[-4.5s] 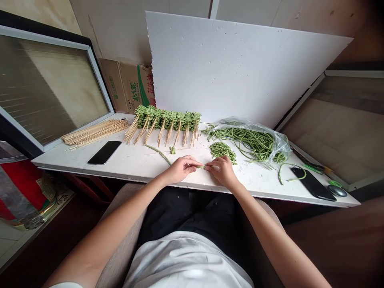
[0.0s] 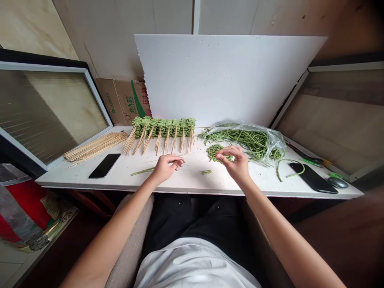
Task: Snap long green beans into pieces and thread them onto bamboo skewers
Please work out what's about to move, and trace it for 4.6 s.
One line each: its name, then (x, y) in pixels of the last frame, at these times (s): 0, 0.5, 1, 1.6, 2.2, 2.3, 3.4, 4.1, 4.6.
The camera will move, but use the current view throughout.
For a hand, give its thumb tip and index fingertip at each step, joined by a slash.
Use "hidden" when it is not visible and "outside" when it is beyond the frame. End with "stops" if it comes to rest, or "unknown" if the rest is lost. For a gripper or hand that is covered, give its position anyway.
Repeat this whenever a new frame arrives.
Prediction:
long green bean: (154, 168) (157, 170) (166, 169) (170, 168) (170, 168) (169, 170) (168, 172) (175, 173) (180, 173)
left hand: (182, 161)/(185, 162) (186, 164)/(191, 162) (193, 170)/(196, 163) (193, 168)/(196, 167) (188, 172)/(196, 177) (188, 173)/(196, 180) (188, 172)/(195, 172) (195, 169)/(196, 167) (198, 170)/(197, 169)
right hand: (215, 154)/(216, 154) (207, 164)/(201, 165) (193, 172)/(193, 171) (196, 169)/(196, 169) (195, 173)/(196, 177) (194, 175)/(196, 178) (204, 164)/(204, 165) (198, 170)/(197, 167) (194, 172)/(195, 172)

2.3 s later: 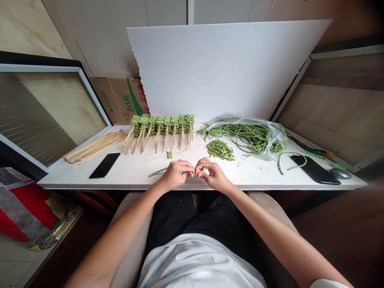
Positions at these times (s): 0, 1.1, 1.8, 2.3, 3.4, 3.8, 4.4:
long green bean: (169, 168) (168, 170) (175, 171) (179, 171) (194, 157) (240, 153) (243, 155)
left hand: (188, 171)/(196, 177) (187, 169)/(195, 169) (195, 166)/(195, 164) (197, 167)/(196, 166) (191, 155)/(188, 152) (192, 160)/(191, 162) (193, 165)/(193, 164)
right hand: (194, 173)/(196, 175) (203, 161)/(204, 162) (198, 167)/(197, 164) (194, 169)/(194, 169) (197, 160)/(194, 157) (237, 153)/(239, 157) (240, 154)/(242, 162)

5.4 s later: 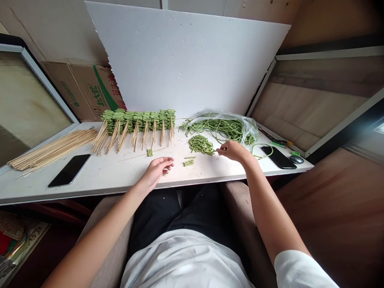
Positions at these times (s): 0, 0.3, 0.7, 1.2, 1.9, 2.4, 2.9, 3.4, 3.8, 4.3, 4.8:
long green bean: (219, 150) (219, 149) (213, 141) (174, 155) (167, 155) (168, 155) (170, 158) (163, 161) (172, 162) (167, 165) (170, 168)
left hand: (174, 162)/(173, 161) (174, 162)/(173, 161) (176, 159)/(174, 159) (176, 159)/(178, 159) (174, 156)/(172, 160) (175, 158)/(173, 162) (177, 160)/(176, 163) (171, 163)/(176, 162) (175, 163)/(180, 160) (169, 166)/(176, 172) (172, 170)/(176, 178)
right hand: (217, 150)/(222, 156) (217, 150)/(221, 155) (210, 132)/(205, 139) (185, 151)/(180, 150) (222, 152)/(218, 157) (222, 148)/(216, 151) (220, 149)/(213, 150) (192, 155)/(190, 141) (179, 162)/(179, 159) (179, 163)/(177, 168) (175, 169)/(178, 172)

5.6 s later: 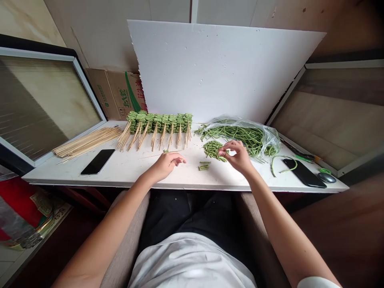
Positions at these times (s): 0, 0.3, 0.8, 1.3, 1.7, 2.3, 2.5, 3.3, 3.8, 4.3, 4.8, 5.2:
long green bean: (175, 161) (179, 162) (185, 166) (184, 167) (186, 166) (184, 169) (186, 171) (178, 166) (184, 166) (188, 165) (190, 169) (190, 173)
left hand: (177, 162)/(185, 164) (181, 164)/(190, 161) (190, 167)/(195, 158) (190, 170)/(193, 157) (188, 166)/(191, 165) (188, 169)/(193, 175) (187, 171)/(193, 178) (186, 166)/(190, 166) (189, 168)/(193, 156) (188, 165)/(192, 162) (189, 168)/(191, 175) (186, 173)/(192, 179)
right hand: (217, 152)/(218, 153) (199, 162)/(201, 161) (191, 167)/(191, 165) (193, 166)/(196, 164) (193, 169)/(193, 165) (195, 168)/(193, 172) (192, 171)/(193, 174) (202, 161)/(204, 161) (194, 170)/(193, 161) (193, 168)/(192, 165) (192, 168)/(193, 173) (191, 173)/(192, 175)

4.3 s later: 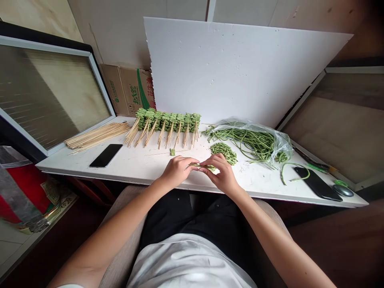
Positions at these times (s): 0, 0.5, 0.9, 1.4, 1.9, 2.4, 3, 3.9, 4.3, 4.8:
long green bean: (196, 166) (197, 170) (197, 174) (190, 173) (186, 164) (197, 162) (198, 170) (195, 172) (196, 172) (186, 164)
left hand: (195, 166)/(199, 163) (197, 169)/(198, 176) (193, 174)/(199, 180) (194, 174)/(197, 178) (192, 155)/(191, 157) (198, 160)/(192, 159) (196, 166)/(198, 171) (196, 174)/(200, 178) (197, 176)/(201, 181) (196, 163)/(195, 164)
right hand: (201, 169)/(200, 166) (201, 169)/(200, 174) (198, 174)/(199, 176) (206, 173)/(207, 175) (205, 165)/(204, 162) (203, 166)/(203, 163) (200, 169)/(201, 170) (207, 176)/(200, 178) (206, 175)/(198, 178) (213, 159)/(213, 158)

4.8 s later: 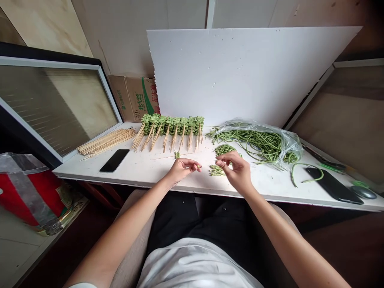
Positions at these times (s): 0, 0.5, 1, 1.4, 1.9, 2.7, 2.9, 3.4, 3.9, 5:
long green bean: (191, 167) (192, 164) (204, 168) (231, 156) (230, 156) (237, 149) (236, 150) (233, 153) (226, 163) hidden
bamboo skewer with a few bean pieces: (177, 155) (177, 155) (177, 155) (178, 155) (182, 152) (206, 154) (207, 155) (207, 156) (210, 158) (203, 154)
left hand: (201, 166)/(200, 166) (195, 159)/(194, 163) (208, 169)/(206, 168) (171, 158)/(170, 155) (166, 156)/(171, 155) (186, 156)/(189, 158) (185, 156)/(188, 158) (182, 157)/(188, 159) (185, 160)/(192, 163) (183, 157)/(187, 158)
right hand: (218, 162)/(217, 160) (237, 152)/(237, 151) (206, 171)/(205, 170) (229, 153)/(228, 154) (228, 154)/(227, 153) (240, 149)/(234, 150) (238, 150)/(231, 151) (235, 151)/(231, 153) (225, 157)/(224, 159) (220, 167)/(217, 169)

